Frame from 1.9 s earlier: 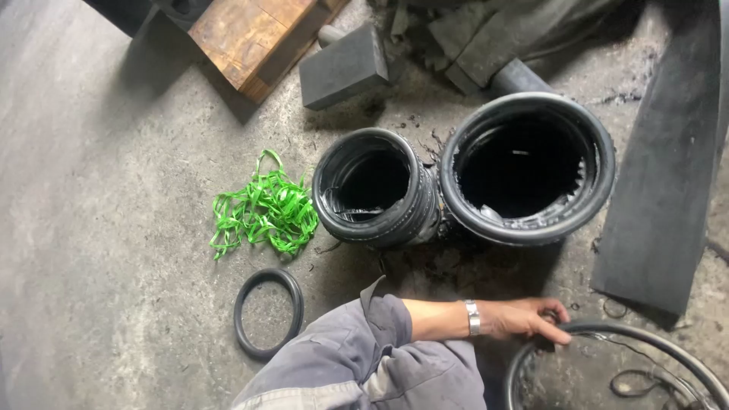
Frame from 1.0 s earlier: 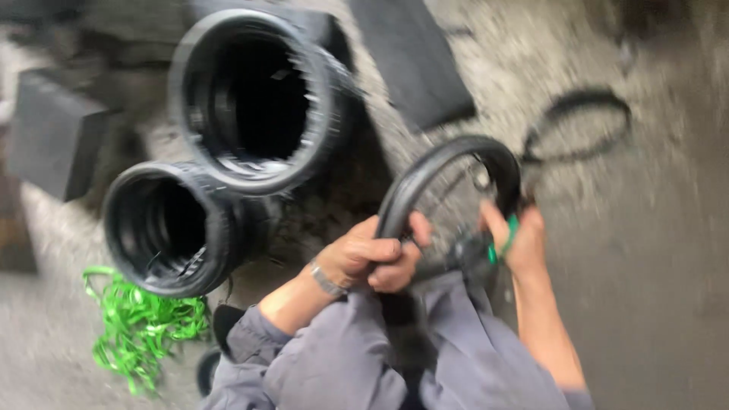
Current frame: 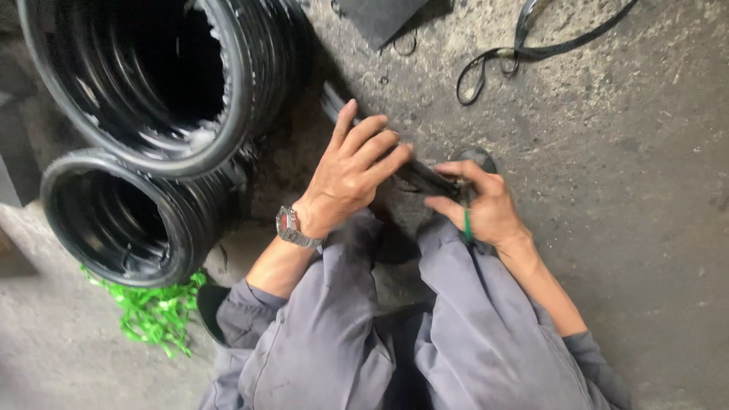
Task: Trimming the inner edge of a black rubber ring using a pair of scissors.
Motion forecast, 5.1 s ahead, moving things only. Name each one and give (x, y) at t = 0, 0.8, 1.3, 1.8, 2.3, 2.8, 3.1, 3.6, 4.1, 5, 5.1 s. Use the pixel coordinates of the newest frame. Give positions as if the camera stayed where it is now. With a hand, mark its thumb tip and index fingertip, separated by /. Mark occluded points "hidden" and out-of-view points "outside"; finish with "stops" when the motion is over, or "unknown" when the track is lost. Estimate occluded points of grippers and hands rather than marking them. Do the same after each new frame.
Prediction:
black rubber ring: (399, 159) (471, 171) (429, 200) (427, 155) (390, 151) (390, 152) (363, 120) (363, 155) (363, 155) (367, 122) (370, 121)
green-handled scissors: (467, 207) (597, 194) (509, 178) (553, 198) (466, 200) (541, 208) (505, 185) (426, 199) (490, 144) (432, 197) (432, 198)
thin black rubber strip: hidden hidden hidden hidden hidden hidden (395, 159) (392, 178) (440, 167) (530, 85) (530, 85)
left hand: (379, 161)/(403, 144) (332, 127)/(390, 134) (323, 291)/(366, 306) (335, 115)/(330, 107) (333, 106)/(321, 96) (311, 112)/(339, 108) (327, 154)/(355, 137) (346, 165)/(363, 151) (343, 173)/(359, 162) (339, 154)/(349, 131) (342, 155)/(353, 132)
right hand: (431, 203)/(444, 165) (602, 243)/(541, 175) (486, 157)/(496, 139) (527, 161)/(562, 158) (436, 185)/(459, 165) (487, 194)/(532, 144) (486, 204)/(516, 169) (414, 197)/(422, 149) (482, 130)/(482, 122) (442, 223)/(442, 186) (441, 222)/(442, 185)

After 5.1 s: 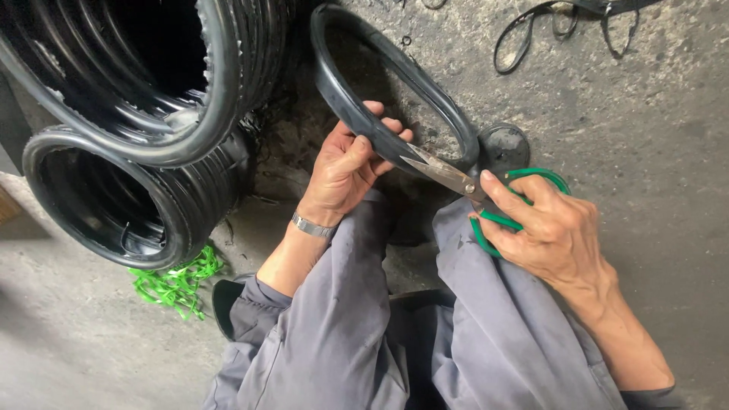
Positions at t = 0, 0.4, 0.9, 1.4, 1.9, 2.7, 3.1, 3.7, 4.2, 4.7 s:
black rubber ring: (395, 91) (395, 90) (392, 88) (393, 91) (400, 90) (403, 89) (404, 91) (403, 93) (411, 91) (411, 92)
left hand: (361, 138)/(374, 104) (365, 134)/(378, 105) (371, 136)/(383, 105) (383, 144)/(393, 113) (380, 141)/(389, 110) (393, 149)/(402, 117) (403, 152)/(411, 120) (368, 132)/(386, 100) (382, 134)/(399, 109) (390, 138)/(403, 115)
right hand: (481, 217)/(485, 175) (474, 213)/(479, 173) (467, 211)/(475, 174) (463, 211)/(470, 173) (472, 213)/(484, 171) (470, 212)/(478, 172) (472, 210)/(478, 172) (479, 209)/(496, 167) (476, 214)/(485, 175) (473, 212)/(480, 173)

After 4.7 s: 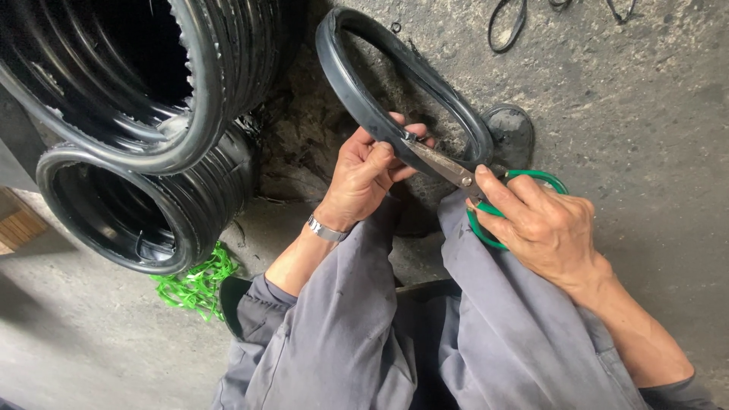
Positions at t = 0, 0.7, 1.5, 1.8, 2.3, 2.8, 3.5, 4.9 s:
black rubber ring: (403, 95) (411, 94) (387, 104) (389, 99) (390, 98) (395, 95) (410, 93) (388, 98)
left hand: (384, 142)/(398, 117) (405, 149)/(417, 123) (355, 142)/(369, 115) (361, 142)/(375, 116) (370, 143)/(384, 119) (386, 146)/(399, 118) (416, 150)/(425, 125) (349, 130)/(366, 102)

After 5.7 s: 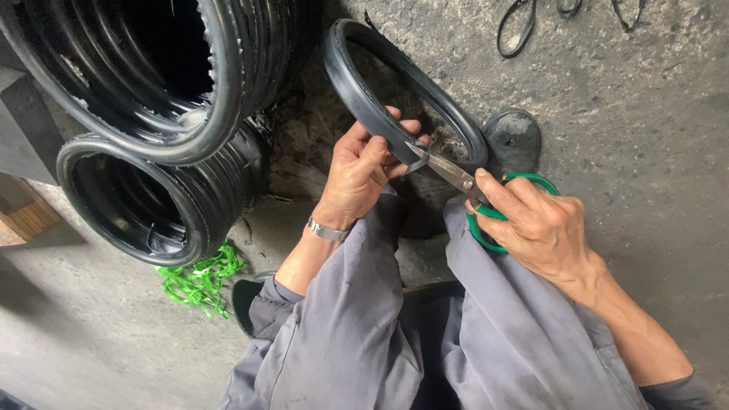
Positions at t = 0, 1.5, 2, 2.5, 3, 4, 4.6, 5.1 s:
black rubber ring: (404, 100) (411, 120) (390, 109) (398, 110) (406, 115) (373, 104) (379, 101) (386, 104)
green-handled scissors: (470, 187) (452, 181) (467, 191) (467, 187) (471, 164) (465, 191) (461, 186) (460, 183)
left hand: (379, 135)/(393, 112) (354, 130)/(375, 98) (355, 136)/(371, 106) (372, 144)/(387, 115) (407, 162)/(416, 130) (342, 142)/(371, 115) (348, 138)/(373, 114) (363, 139)/(385, 119)
right hand: (472, 211)/(478, 174) (458, 209)/(461, 169) (475, 216)/(477, 176) (475, 217)/(476, 175) (475, 190)/(487, 151) (473, 217)/(476, 179) (465, 214)/(471, 174) (466, 210)/(468, 168)

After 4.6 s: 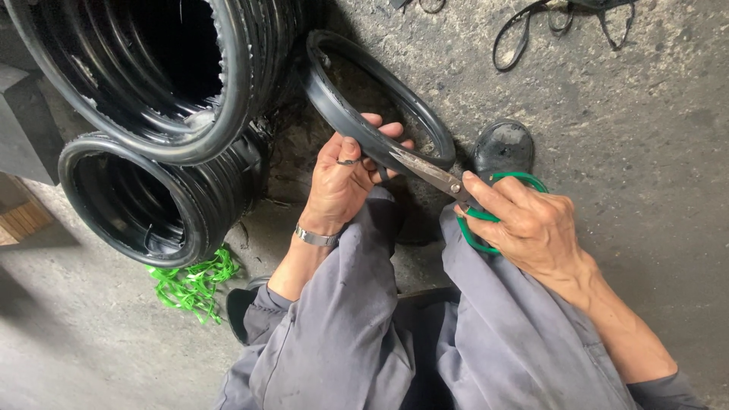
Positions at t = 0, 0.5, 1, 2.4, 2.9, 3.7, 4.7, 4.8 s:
black rubber ring: (379, 105) (386, 108) (394, 106) (397, 112) (403, 110) (401, 110) (403, 116) (404, 118)
green-handled scissors: (458, 189) (457, 186) (454, 173) (454, 177) (465, 186) (460, 180) (467, 191) (466, 193)
left hand: (349, 140)/(374, 118) (363, 141)/(385, 123) (391, 155)/(410, 134) (408, 160)/(422, 138) (401, 158)/(407, 120) (412, 164)/(419, 131) (366, 145)/(383, 123) (369, 145)/(384, 124)
right hand: (461, 216)/(467, 177) (462, 212)/(464, 172) (456, 199)/(465, 159) (455, 207)/(462, 167) (464, 212)/(476, 168) (458, 209)/(468, 168) (468, 221)/(478, 176) (470, 223)/(479, 178)

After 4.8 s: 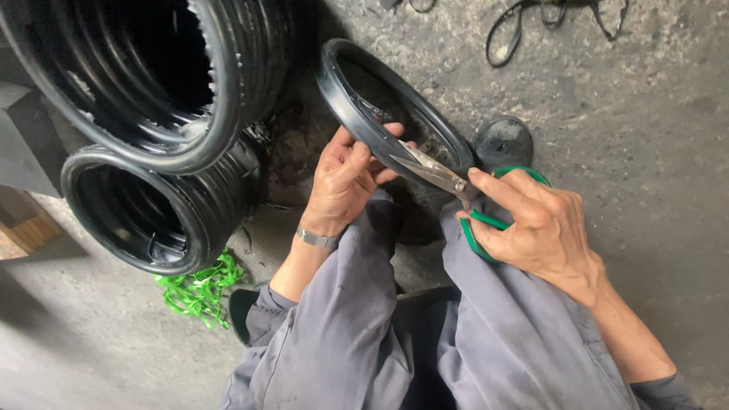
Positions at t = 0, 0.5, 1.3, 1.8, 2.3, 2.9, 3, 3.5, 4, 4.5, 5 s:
green-handled scissors: (461, 188) (467, 185) (461, 182) (458, 174) (467, 186) (465, 180) (464, 179) (475, 184) (465, 180) (468, 171) (460, 178)
left hand: (362, 143)/(377, 121) (369, 135)/(383, 118) (375, 140)/(387, 119) (397, 152)/(408, 133) (387, 149)/(398, 130) (392, 150)/(401, 131) (397, 152)/(406, 133) (396, 151)/(400, 125) (394, 154)/(401, 129) (365, 160)/(371, 121) (364, 160)/(353, 129)
right hand: (467, 217)/(474, 171) (475, 215)/(478, 173) (464, 209)/(469, 172) (456, 200)/(467, 161) (467, 213)/(476, 170) (466, 207)/(475, 170) (465, 204)/(473, 168) (476, 207)/(488, 165) (468, 206)/(475, 169) (463, 199)/(477, 157) (464, 205)/(471, 164)

